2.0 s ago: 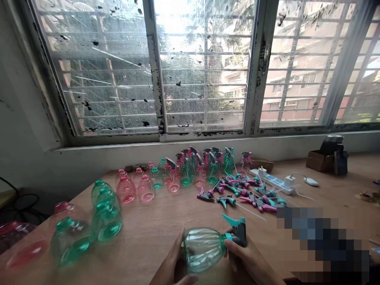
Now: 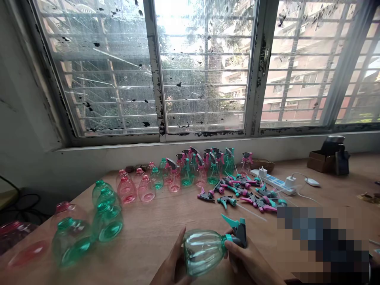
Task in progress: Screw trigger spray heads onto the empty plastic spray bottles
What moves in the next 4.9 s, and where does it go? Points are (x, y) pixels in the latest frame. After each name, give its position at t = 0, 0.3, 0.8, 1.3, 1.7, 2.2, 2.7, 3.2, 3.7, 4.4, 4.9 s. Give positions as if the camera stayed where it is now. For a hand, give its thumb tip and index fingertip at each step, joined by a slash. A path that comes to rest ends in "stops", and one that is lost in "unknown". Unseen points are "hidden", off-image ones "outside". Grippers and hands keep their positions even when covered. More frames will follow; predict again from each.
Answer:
left hand: (193, 275)/(182, 227) (190, 282)/(184, 229) (193, 283)/(183, 227) (191, 279)/(184, 230) (193, 281)/(183, 227) (191, 278)/(182, 229) stops

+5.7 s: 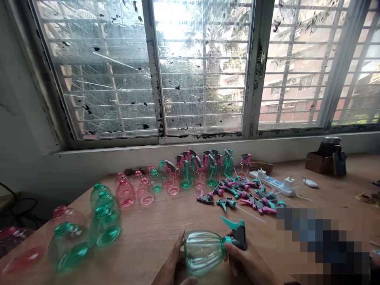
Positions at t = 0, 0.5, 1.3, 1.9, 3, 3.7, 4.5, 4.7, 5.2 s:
left hand: (192, 281)/(182, 230) (192, 280)/(182, 230) (192, 284)/(188, 234) (193, 284)/(188, 233) (193, 281)/(186, 232) (190, 277)/(181, 231) outside/(182, 232) outside/(184, 233) (192, 282)/(182, 230)

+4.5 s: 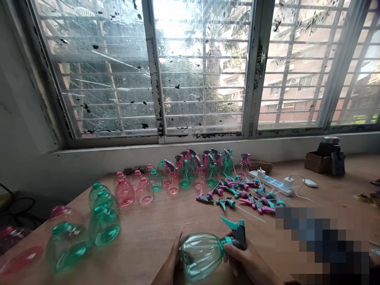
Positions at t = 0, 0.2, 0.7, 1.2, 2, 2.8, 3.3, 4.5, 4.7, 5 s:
left hand: outside/(181, 231) outside/(183, 233) (191, 282)/(182, 230) (192, 282)/(182, 230) (191, 282)/(183, 232) (191, 282)/(181, 230) (191, 278)/(181, 229) stops

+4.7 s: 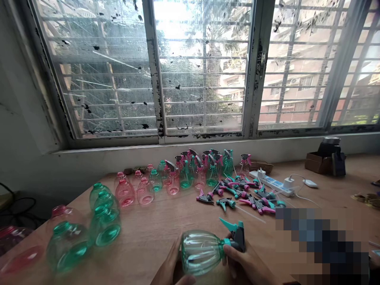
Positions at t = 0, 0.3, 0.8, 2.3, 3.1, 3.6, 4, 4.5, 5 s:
green translucent bottle: (202, 253) (202, 251) (203, 251) (204, 252) (203, 253) (200, 260) (199, 261) (199, 261) (200, 264)
left hand: (189, 277)/(184, 234) (190, 276)/(180, 230) (189, 276)/(183, 231) (191, 283)/(184, 230) (189, 280)/(182, 232) outside/(182, 232) outside/(184, 239) outside/(188, 243) outside/(193, 252)
right hand: (225, 242)/(225, 243) (226, 242)/(225, 242) (227, 240)/(225, 240) (228, 234)/(230, 252) (227, 237)/(232, 259) (224, 249)/(232, 269) (222, 242)/(233, 274) (220, 241)/(235, 275) (221, 239)/(235, 278)

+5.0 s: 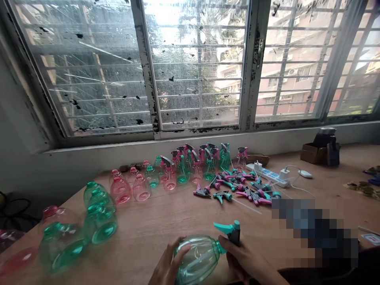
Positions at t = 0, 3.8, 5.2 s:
green translucent bottle: (197, 258) (173, 184) (173, 184)
teal and grey trigger spray head: (230, 233) (170, 166) (170, 166)
green translucent bottle: (100, 224) (183, 242) (198, 244)
teal and grey trigger spray head: (222, 196) (222, 196) (244, 205)
left hand: (193, 283)/(189, 247) (189, 241)/(179, 218) (191, 266)/(190, 228)
right hand: (217, 233)/(231, 269) (222, 186)/(220, 179) (232, 211)/(252, 191)

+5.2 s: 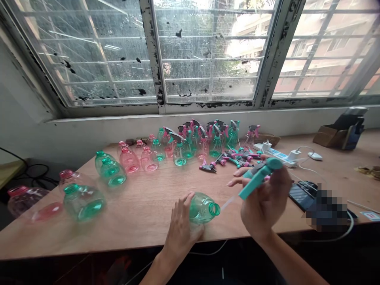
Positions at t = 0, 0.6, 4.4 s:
green translucent bottle: (202, 208) (204, 208) (202, 199)
teal and grey trigger spray head: (261, 176) (269, 192) (236, 206)
left hand: (195, 224)/(195, 195) (198, 221)/(196, 195) (216, 222)/(223, 212)
right hand: (245, 181)/(273, 163) (242, 189)/(284, 182) (223, 208)/(221, 206)

